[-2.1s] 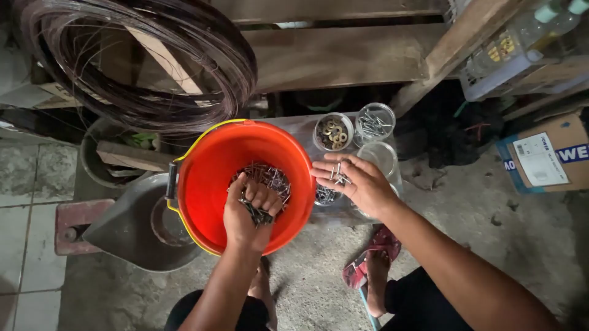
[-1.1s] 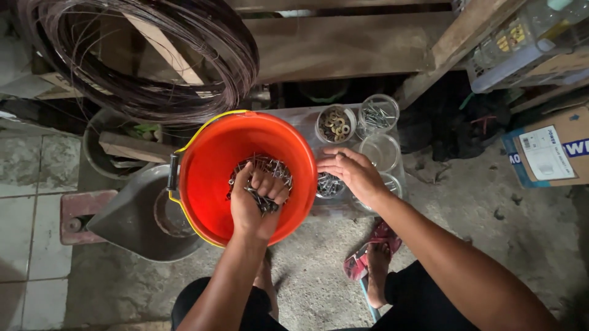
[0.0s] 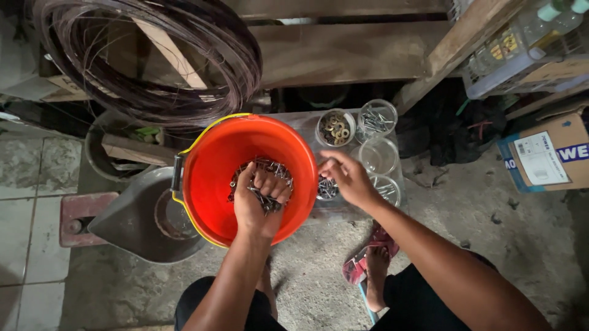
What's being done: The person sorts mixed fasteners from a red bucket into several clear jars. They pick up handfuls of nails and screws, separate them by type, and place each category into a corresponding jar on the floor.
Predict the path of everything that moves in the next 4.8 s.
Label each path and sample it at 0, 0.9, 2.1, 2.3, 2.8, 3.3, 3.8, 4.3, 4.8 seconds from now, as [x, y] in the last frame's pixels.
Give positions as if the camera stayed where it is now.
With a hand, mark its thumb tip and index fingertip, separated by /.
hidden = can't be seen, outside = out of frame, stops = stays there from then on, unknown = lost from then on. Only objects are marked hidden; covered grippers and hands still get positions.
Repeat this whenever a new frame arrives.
handful of mixed nails and screws: [267, 200] [277, 198] [267, 182] [265, 182] [262, 182] [261, 182] [261, 183] [261, 184] [269, 182]
small metal nut: hidden hidden [301, 177] [317, 165] [329, 171] [327, 172] [326, 172] [346, 142] hidden
left hand: [251, 165]/[255, 188] [260, 168]/[270, 185] [246, 160]/[263, 159] [241, 160]/[257, 161] [240, 161]/[257, 161] [239, 162]/[257, 162] [237, 161]/[255, 162] [238, 162]/[256, 162] [248, 158]/[265, 155]
right hand: [327, 163]/[319, 154] [342, 122]/[336, 108] [299, 182]/[299, 168] [319, 169]/[316, 158] [334, 173]/[330, 165] [330, 181]/[321, 166] [325, 179]/[320, 168] [349, 146]/[348, 138] [348, 121]/[340, 112]

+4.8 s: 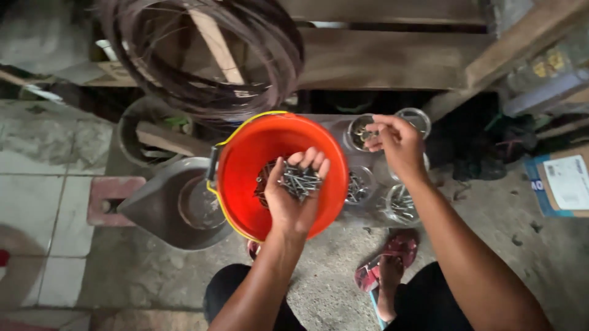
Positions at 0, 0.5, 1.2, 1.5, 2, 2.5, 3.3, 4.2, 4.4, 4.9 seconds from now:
few long silver nails: hidden hidden [319, 175] [319, 178] [334, 180] [399, 160] [418, 132] [425, 123] [424, 126] [420, 128]
right hand: [382, 127]/[374, 118] [321, 184]/[314, 177] [327, 174]/[321, 168] [332, 176]/[323, 173] [351, 177]/[343, 173] [405, 160]/[400, 155] [426, 132]/[426, 127] [427, 127]/[435, 113] [428, 127]/[443, 111] [428, 131]/[429, 119]

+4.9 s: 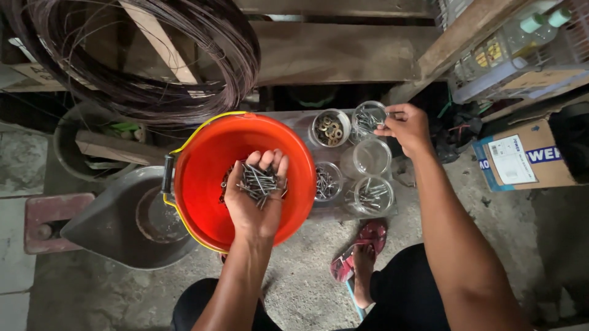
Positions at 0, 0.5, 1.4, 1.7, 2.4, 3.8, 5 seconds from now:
handful of mixed nails and screws: [259, 182] [260, 183] [258, 182] [262, 181] [277, 187] [292, 195] [276, 192]
left hand: [237, 160]/[257, 153] [239, 161]/[258, 154] [237, 161]/[256, 154] [241, 158]/[261, 152] [257, 165]/[273, 156] [280, 177]/[298, 163] [256, 172]/[270, 158]
right hand: [387, 121]/[387, 109] [391, 121]/[388, 109] [373, 121]/[373, 118] [333, 186]/[331, 180] [318, 204]/[314, 194] [297, 195]/[294, 185] [335, 164]/[318, 148]

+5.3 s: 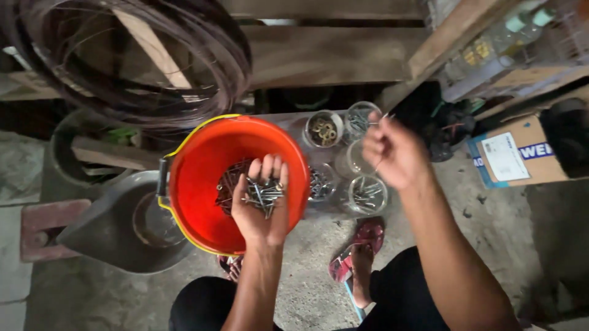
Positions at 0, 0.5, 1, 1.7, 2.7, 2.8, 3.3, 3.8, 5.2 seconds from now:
handful of mixed nails and screws: [263, 195] [264, 194] [265, 195] [269, 193] [274, 194] [274, 194] [274, 193] [281, 195] [286, 197]
few long silver nails: [381, 138] [378, 123] [380, 120] hidden hidden hidden hidden hidden hidden
left hand: [243, 174]/[257, 160] [245, 175]/[257, 161] [243, 176]/[258, 163] [250, 174]/[264, 160] [257, 179]/[273, 160] [258, 179]/[274, 161] [256, 178]/[272, 160] [267, 176]/[286, 158] [273, 177]/[290, 159]
right hand: [383, 119]/[371, 115] [389, 114]/[377, 110] [394, 108]/[382, 108] [388, 98]/[385, 86] [289, 196]/[289, 190] [289, 196]/[290, 191] [288, 186]/[286, 180] [283, 192]/[277, 175] [291, 187]/[286, 178]

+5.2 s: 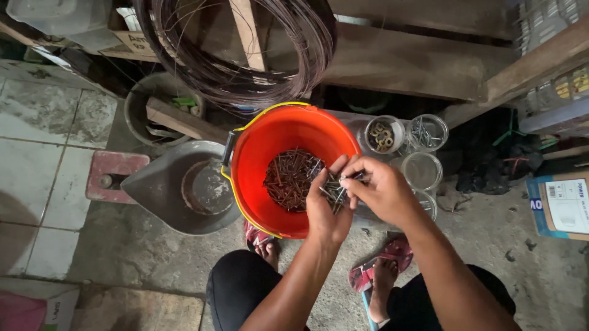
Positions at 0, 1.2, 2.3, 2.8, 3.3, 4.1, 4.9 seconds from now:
handful of mixed nails and screws: [334, 192] [326, 188] [321, 188] [321, 184] [348, 257] outside [379, 247]
small bunch of silver nails: [354, 177] [484, 125] [427, 133] hidden hidden hidden hidden
left hand: [327, 170]/[346, 157] [314, 167]/[333, 152] [309, 168]/[328, 154] [306, 164]/[327, 148] [330, 252]/[353, 221] outside [431, 221]/[427, 211]
right hand: [346, 183]/[342, 174] [496, 120]/[492, 112] [436, 135]/[429, 125] [406, 144]/[399, 131] [374, 236]/[355, 213] [390, 308]/[375, 304] [395, 201]/[392, 197]

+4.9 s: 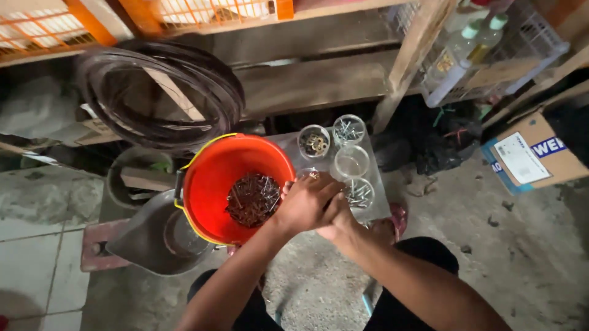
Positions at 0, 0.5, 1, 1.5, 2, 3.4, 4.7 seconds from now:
handful of mixed nails and screws: [324, 235] [315, 194] [297, 192] [288, 194] [297, 193] [419, 160] [357, 173]
pair of shiny nails: hidden hidden hidden [273, 195] [268, 171] [341, 134] hidden
left hand: [342, 197]/[342, 191] [309, 165]/[310, 155] [288, 191]/[280, 183] [280, 193]/[277, 191] [266, 180]/[267, 180] [335, 135]/[333, 136] [306, 182]/[311, 181]
right hand: [333, 195]/[327, 192] [310, 171]/[308, 177] [299, 169]/[278, 171] [288, 170]/[271, 175] [281, 170]/[277, 178] [414, 131]/[410, 132] [356, 152]/[339, 156]

